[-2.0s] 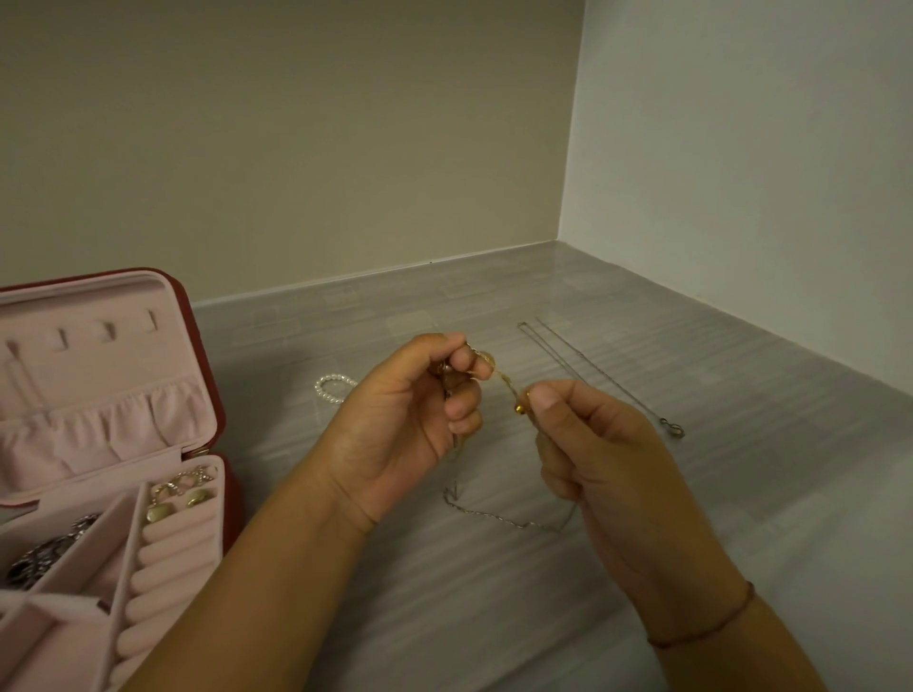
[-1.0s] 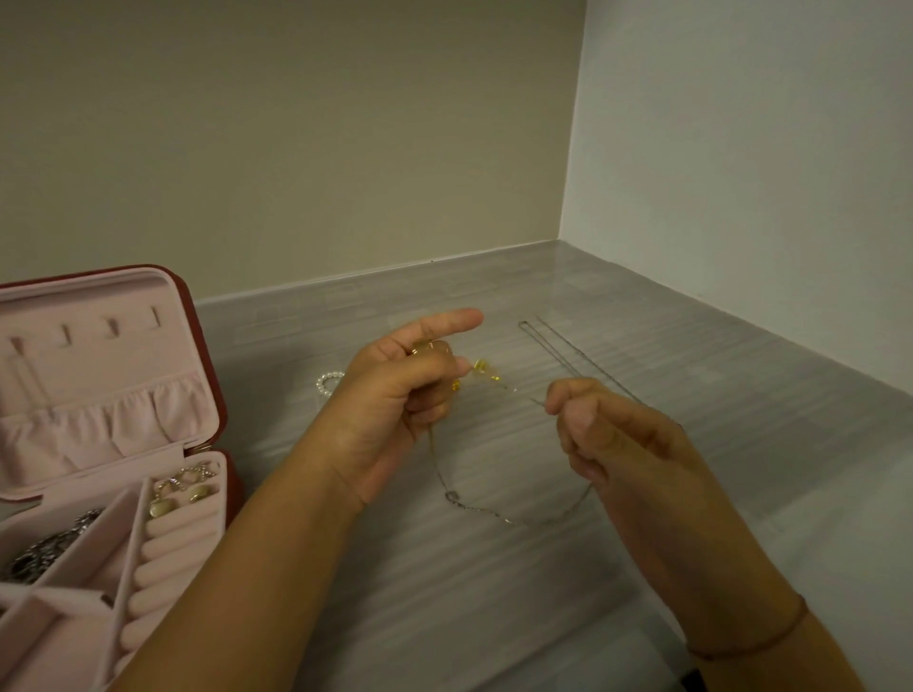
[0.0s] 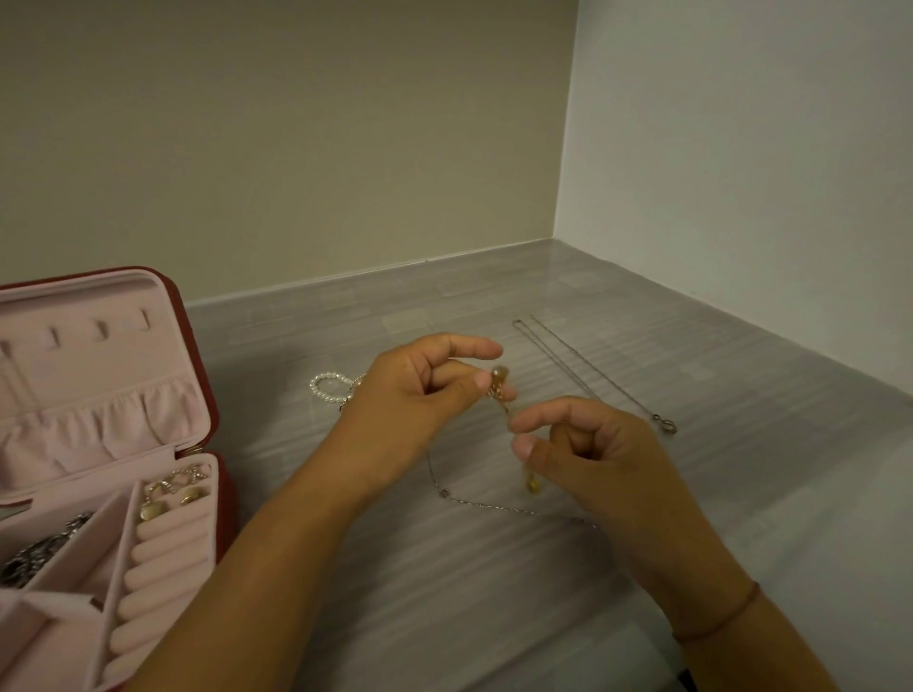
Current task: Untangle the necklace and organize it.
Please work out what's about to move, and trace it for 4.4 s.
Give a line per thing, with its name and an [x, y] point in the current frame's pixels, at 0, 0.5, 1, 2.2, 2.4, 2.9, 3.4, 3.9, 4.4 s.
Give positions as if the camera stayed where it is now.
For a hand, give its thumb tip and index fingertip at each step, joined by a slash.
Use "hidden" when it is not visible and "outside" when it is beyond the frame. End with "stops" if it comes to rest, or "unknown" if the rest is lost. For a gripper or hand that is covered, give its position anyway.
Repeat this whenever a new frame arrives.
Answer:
tangled gold and silver necklaces: [505, 411] [503, 437] [506, 431] [512, 415] [502, 416] [509, 418] [485, 413] [467, 403] [486, 406]
left hand: [493, 375]/[510, 347] [506, 374]/[507, 345] [487, 361]/[492, 343] [500, 372]/[513, 374] [500, 373]/[484, 351] [502, 361]/[508, 355] [465, 332]/[479, 375] [455, 323]/[455, 359] [472, 332]/[482, 371]
right hand: [509, 438]/[507, 429] [488, 408]/[491, 388] [527, 373]/[519, 376] [530, 344]/[513, 356] [519, 347]/[504, 357] [517, 329]/[507, 340] [539, 340]/[521, 355] [542, 334]/[536, 361] [553, 328]/[513, 354]

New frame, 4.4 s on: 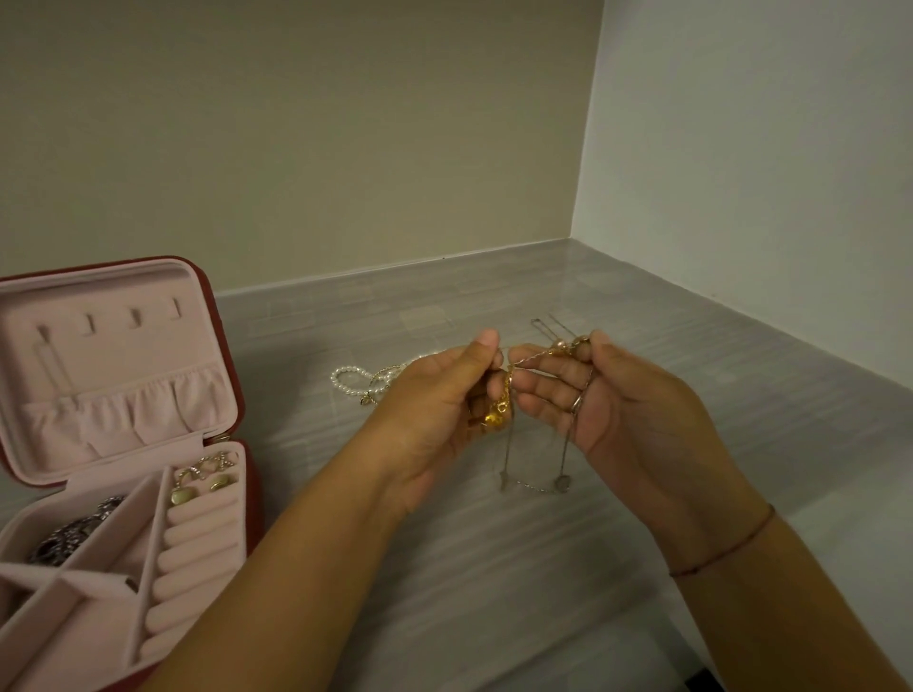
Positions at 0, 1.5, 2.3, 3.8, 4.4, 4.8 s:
tangled gold and silver necklaces: [514, 402] [541, 403] [533, 397] [518, 424] [537, 426] [536, 439]
left hand: [501, 328]/[511, 368] [493, 333]/[499, 375] [491, 331]/[510, 369] [496, 342]/[505, 394] [525, 385]/[524, 398] [529, 409]/[525, 398]
right hand: [582, 326]/[543, 351] [608, 333]/[589, 370] [636, 331]/[576, 353] [524, 358]/[517, 362] [555, 365]/[538, 368] [551, 370]/[534, 369]

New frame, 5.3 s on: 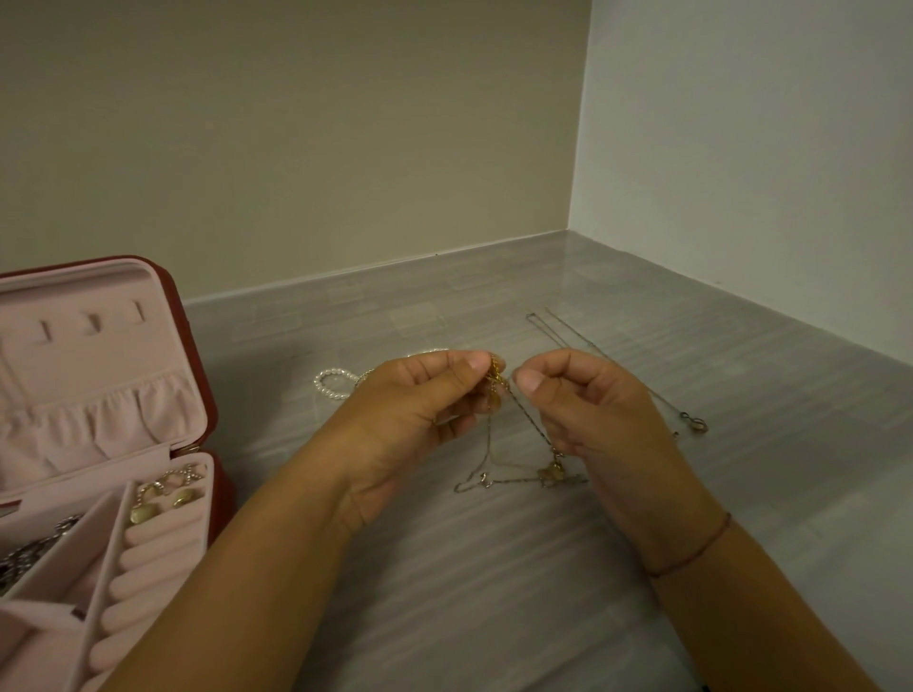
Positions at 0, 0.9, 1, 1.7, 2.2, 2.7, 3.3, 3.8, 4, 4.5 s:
tangled gold and silver necklaces: [516, 425] [497, 423] [500, 424] [530, 424] [522, 427] [506, 424] [493, 430] [512, 438] [526, 434] [507, 412]
left hand: [491, 362]/[509, 369] [498, 380]/[503, 358] [503, 385]/[507, 357] [460, 391]/[483, 367] [502, 358]/[493, 359] [490, 348]/[507, 362] [452, 316]/[482, 305] [499, 387]/[507, 351] [535, 435]/[536, 414] [469, 370]/[476, 377]
right hand: [519, 377]/[513, 380] [503, 382]/[503, 372] [505, 381]/[507, 375] [533, 378]/[533, 382] [530, 370]/[524, 378] [530, 379]/[525, 390] [507, 389]/[487, 386] [563, 347]/[519, 363] [558, 349]/[509, 359] [564, 346]/[544, 380]

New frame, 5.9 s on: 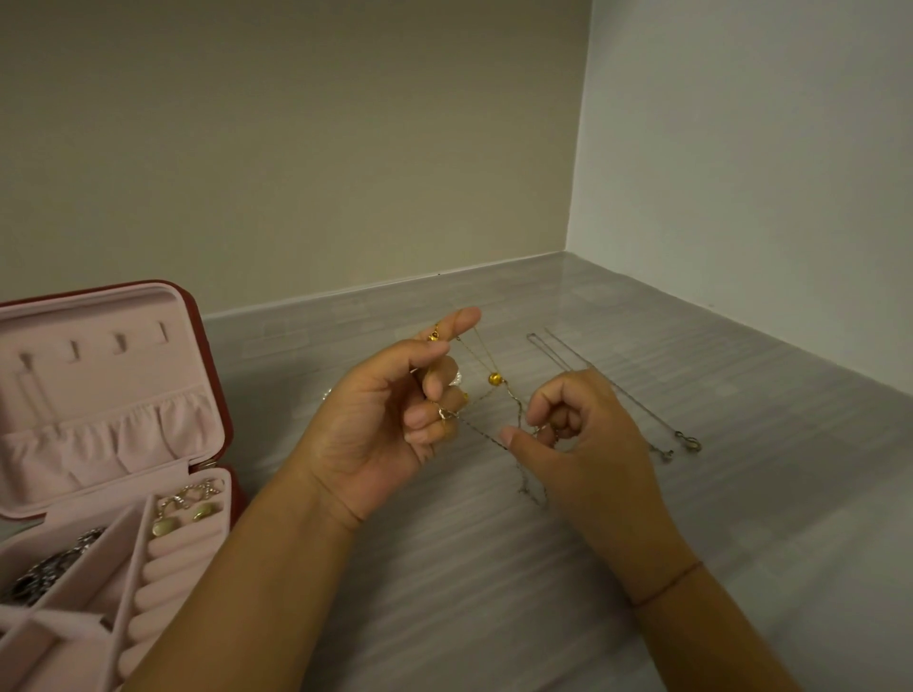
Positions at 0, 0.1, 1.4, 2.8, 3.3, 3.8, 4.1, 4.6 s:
tangled gold and silver necklaces: [506, 407] [510, 406] [537, 409] [537, 421] [538, 433] [540, 427] [543, 431] [544, 475]
left hand: [455, 354]/[492, 318] [459, 357]/[495, 320] [451, 407]/[468, 399] [490, 449]/[506, 431] [535, 401]/[552, 416] [537, 419]/[546, 407] [526, 400]/[534, 414] [509, 409]/[511, 441]
right hand: [498, 430]/[531, 421] [497, 430]/[526, 415] [594, 376]/[562, 364] [568, 367]/[548, 358] [565, 361]/[537, 350] [551, 362]/[519, 350] [560, 365]/[540, 361] [541, 403]/[523, 408]

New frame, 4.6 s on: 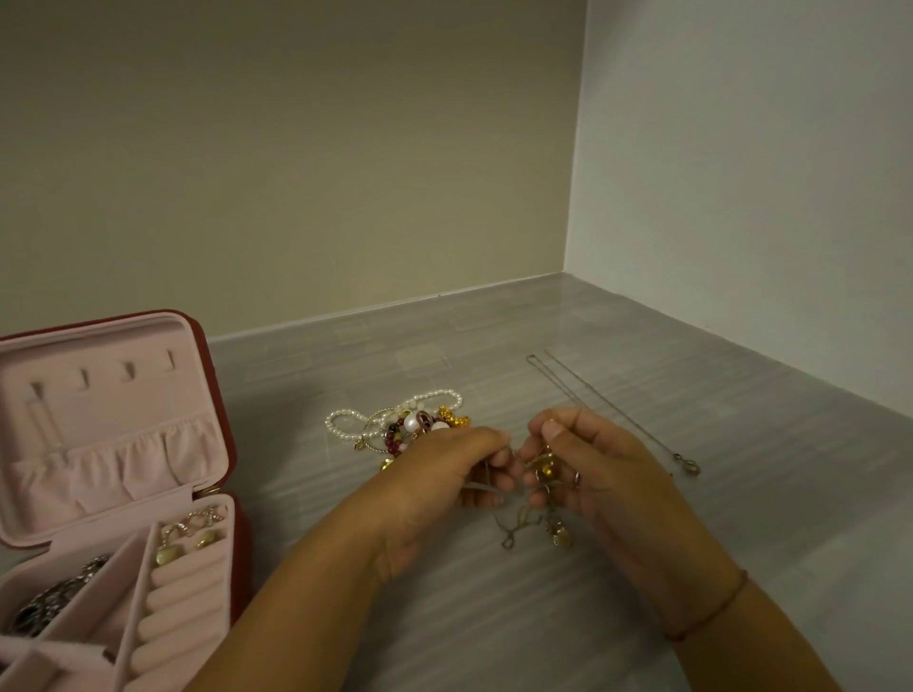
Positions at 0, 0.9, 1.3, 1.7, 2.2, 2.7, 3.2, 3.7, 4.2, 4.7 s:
tangled gold and silver necklaces: [544, 499] [539, 498] [548, 500] [562, 506] [542, 497] [529, 455] [514, 456] [483, 451] [494, 492] [465, 446]
left hand: [509, 432]/[511, 465] [472, 406]/[486, 443] [538, 428]/[523, 460] [563, 505]/[559, 503] [484, 403]/[491, 437] [381, 372]/[404, 389] [343, 369]/[371, 394] [325, 334]/[355, 325] [383, 327]/[397, 349] [391, 321]/[403, 355]
right hand: [540, 427]/[522, 432] [567, 446]/[545, 436] [569, 432]/[546, 440] [587, 441]/[542, 435] [594, 428]/[554, 428] [643, 427]/[600, 400] [590, 432]/[568, 398] [582, 483]/[565, 443] [589, 525]/[573, 507] [461, 464]/[454, 442]

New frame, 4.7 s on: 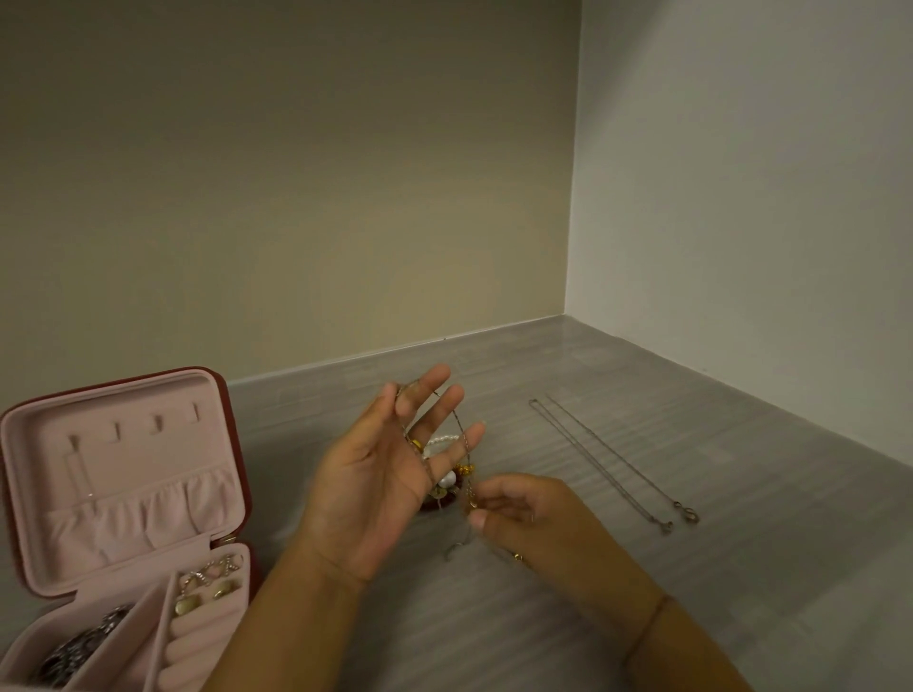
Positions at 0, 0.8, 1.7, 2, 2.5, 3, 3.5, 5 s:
tangled gold and silver necklaces: [469, 499] [496, 498] [523, 515] [518, 514] [503, 519] [506, 500] [516, 511] [532, 514]
left hand: [401, 382]/[412, 416] [380, 386]/[404, 411] [531, 514]/[532, 509] [492, 470]/[505, 482] [453, 459]/[451, 479] [442, 450]/[439, 472] [499, 511]/[485, 499] [547, 570]/[529, 493]
right hand: [466, 515]/[459, 493] [527, 494]/[516, 500] [539, 485]/[521, 497] [549, 483]/[532, 499] [569, 466]/[555, 489] [593, 463]/[581, 491] [613, 474]/[584, 479] [576, 465]/[563, 464]

